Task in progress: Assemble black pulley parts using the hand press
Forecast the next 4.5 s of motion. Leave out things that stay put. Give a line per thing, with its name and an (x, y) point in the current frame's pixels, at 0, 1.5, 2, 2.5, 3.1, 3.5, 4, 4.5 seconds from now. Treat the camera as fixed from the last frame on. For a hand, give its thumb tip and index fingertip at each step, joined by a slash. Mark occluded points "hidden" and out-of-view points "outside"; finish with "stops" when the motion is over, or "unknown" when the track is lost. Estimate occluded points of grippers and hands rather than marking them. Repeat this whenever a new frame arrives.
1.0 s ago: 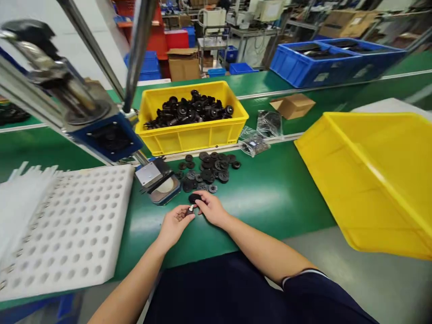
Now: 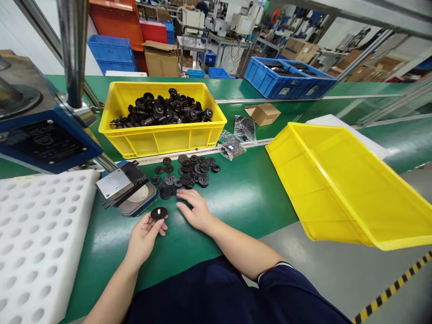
rotor with metal shaft: (157, 219) (152, 218) (150, 217) (152, 219) (157, 221) (159, 223) (159, 225) (159, 229)
flat black disc: (159, 213) (154, 211) (152, 211) (153, 214) (158, 217) (161, 218) (161, 222) (162, 226)
black pulley wheel: hidden hidden hidden (184, 208) (189, 209) (187, 209) (164, 222) (163, 225)
left hand: (164, 219)/(164, 215) (158, 219)/(160, 211) (156, 222)/(161, 211) (159, 222)/(159, 218) (165, 222)/(165, 217) (164, 222)/(167, 216) (165, 227)/(167, 216) (165, 227)/(170, 218)

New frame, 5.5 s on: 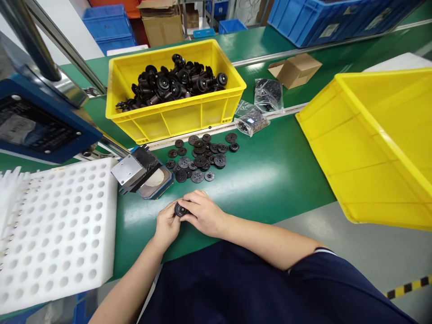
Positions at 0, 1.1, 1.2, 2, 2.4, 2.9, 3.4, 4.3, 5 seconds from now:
rotor with metal shaft: (178, 212) (180, 212) (181, 212) (180, 213) (180, 216) (181, 215) (181, 214) (89, 180) (102, 162)
flat black disc: (180, 210) (182, 209) (183, 209) (183, 211) (182, 213) (183, 212) (183, 212) (106, 183) (108, 169)
black pulley wheel: (182, 210) (184, 209) (183, 209) (185, 210) (183, 213) (184, 212) (183, 212) (113, 184) hidden
steel press lever with red grip: (30, 36) (30, 36) (30, 36) (30, 36) (30, 36) (30, 36) (30, 36) (30, 36) (88, 52)
left hand: (182, 210)/(187, 204) (183, 210)/(188, 203) (182, 210)/(188, 203) (185, 213)/(187, 204) (183, 212)/(189, 205) (183, 211)/(190, 208) (182, 212)/(190, 211) (103, 181)/(99, 170) (114, 165)/(115, 155)
right hand: (179, 218)/(177, 206) (181, 219)/(179, 205) (181, 218)/(179, 204) (183, 220)/(180, 208) (182, 222)/(182, 210) (181, 221)/(179, 206) (180, 221)/(178, 206) (188, 179)/(185, 167) unknown

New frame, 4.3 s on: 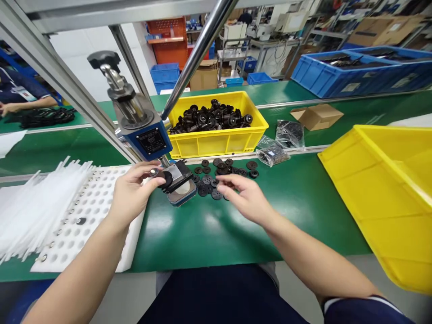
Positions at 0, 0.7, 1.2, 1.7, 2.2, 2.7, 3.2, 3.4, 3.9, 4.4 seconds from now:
rotor with metal shaft: (156, 175) (162, 166) (163, 165) (164, 166) (164, 165) (166, 167) (167, 168) (166, 168) (165, 166) (184, 222)
flat black disc: (164, 179) (164, 171) (165, 169) (165, 170) (166, 169) (168, 172) (169, 172) (168, 172) (166, 172) (186, 217)
black pulley wheel: (167, 181) hidden hidden hidden hidden hidden hidden hidden hidden (186, 214)
steel press lever with red grip: (199, 52) (220, 97) (234, 128) (220, 149) (208, 153) (208, 162) (207, 162) (207, 163) (208, 160) (186, 75)
left hand: (164, 177)/(161, 170) (170, 169)/(170, 162) (170, 167)/(171, 162) (172, 166)/(172, 161) (173, 166)/(170, 161) (174, 167)/(171, 163) (174, 168)/(170, 162) (174, 168)/(169, 163) (172, 167)/(167, 165) (185, 211)/(185, 223)

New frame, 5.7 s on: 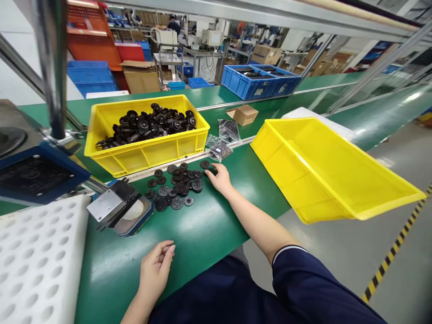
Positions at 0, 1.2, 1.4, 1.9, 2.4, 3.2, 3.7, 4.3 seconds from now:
rotor with metal shaft: outside outside outside hidden hidden (156, 237) (160, 238) (155, 237)
flat black disc: (205, 165) (205, 165) (205, 165) (205, 165) (205, 165) (172, 216) (165, 226) (156, 233)
black pulley wheel: (213, 170) (210, 177) (209, 178) (213, 178) (211, 179) (208, 180) stops
left hand: (174, 248)/(174, 244) (101, 263)/(102, 254) outside unknown
right hand: (206, 171)/(208, 165) (207, 177)/(208, 176) (207, 177)/(208, 177) (210, 179)/(210, 175) (208, 174)/(203, 165) (170, 220)/(170, 214) (169, 230)/(159, 224) (166, 248)/(152, 236)

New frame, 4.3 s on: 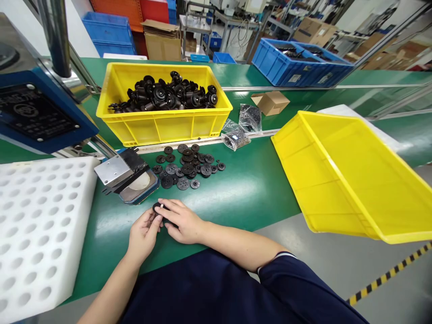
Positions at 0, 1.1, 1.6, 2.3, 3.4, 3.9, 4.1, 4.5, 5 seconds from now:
rotor with metal shaft: (158, 212) (151, 210) (147, 208) (149, 215) (154, 219) (154, 220) (154, 218) (153, 221) (130, 216)
flat black disc: (159, 208) (150, 207) (151, 205) (153, 211) (158, 219) (156, 220) (157, 219) (155, 219) (145, 213)
black pulley wheel: (221, 167) (223, 172) (181, 209) (177, 211) (158, 217) (158, 218) (158, 217) (157, 218) (151, 212)
left hand: (161, 217)/(162, 210) (157, 212)/(156, 209) (156, 210)/(156, 206) (160, 215)/(160, 209) (162, 220)/(165, 212) (161, 220)/(163, 212) (161, 220)/(163, 212) (161, 220)/(162, 215) (140, 216)/(132, 210)
right hand: (167, 224)/(155, 210) (216, 174)/(221, 163) (181, 216)/(178, 200) (175, 217)/(176, 205) (156, 228)/(158, 211) (153, 228)/(156, 211) (154, 227)/(156, 212) (154, 226)/(155, 210) (176, 204)/(173, 196)

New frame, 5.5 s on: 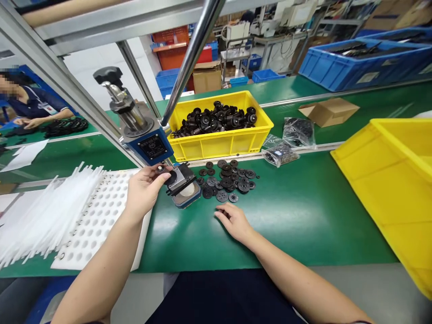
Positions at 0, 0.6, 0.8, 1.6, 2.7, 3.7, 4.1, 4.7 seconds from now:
rotor with metal shaft: (163, 170) (164, 169) (164, 170) (166, 168) (169, 170) (169, 168) (161, 173) (198, 230)
flat black disc: (169, 177) (165, 175) (166, 175) (167, 173) (172, 174) (169, 173) (162, 178) (200, 224)
black pulley wheel: (172, 180) hidden hidden hidden hidden hidden hidden (200, 222)
steel press lever with red grip: (194, 50) (215, 53) (221, 54) (225, 141) (205, 166) (217, 164) (223, 159) (184, 75)
left hand: (170, 173)/(168, 166) (173, 174)/(171, 166) (173, 173)/(172, 165) (173, 171)/(174, 166) (175, 172)/(173, 164) (175, 171)/(174, 166) (169, 174)/(165, 171) (199, 219)/(200, 225)

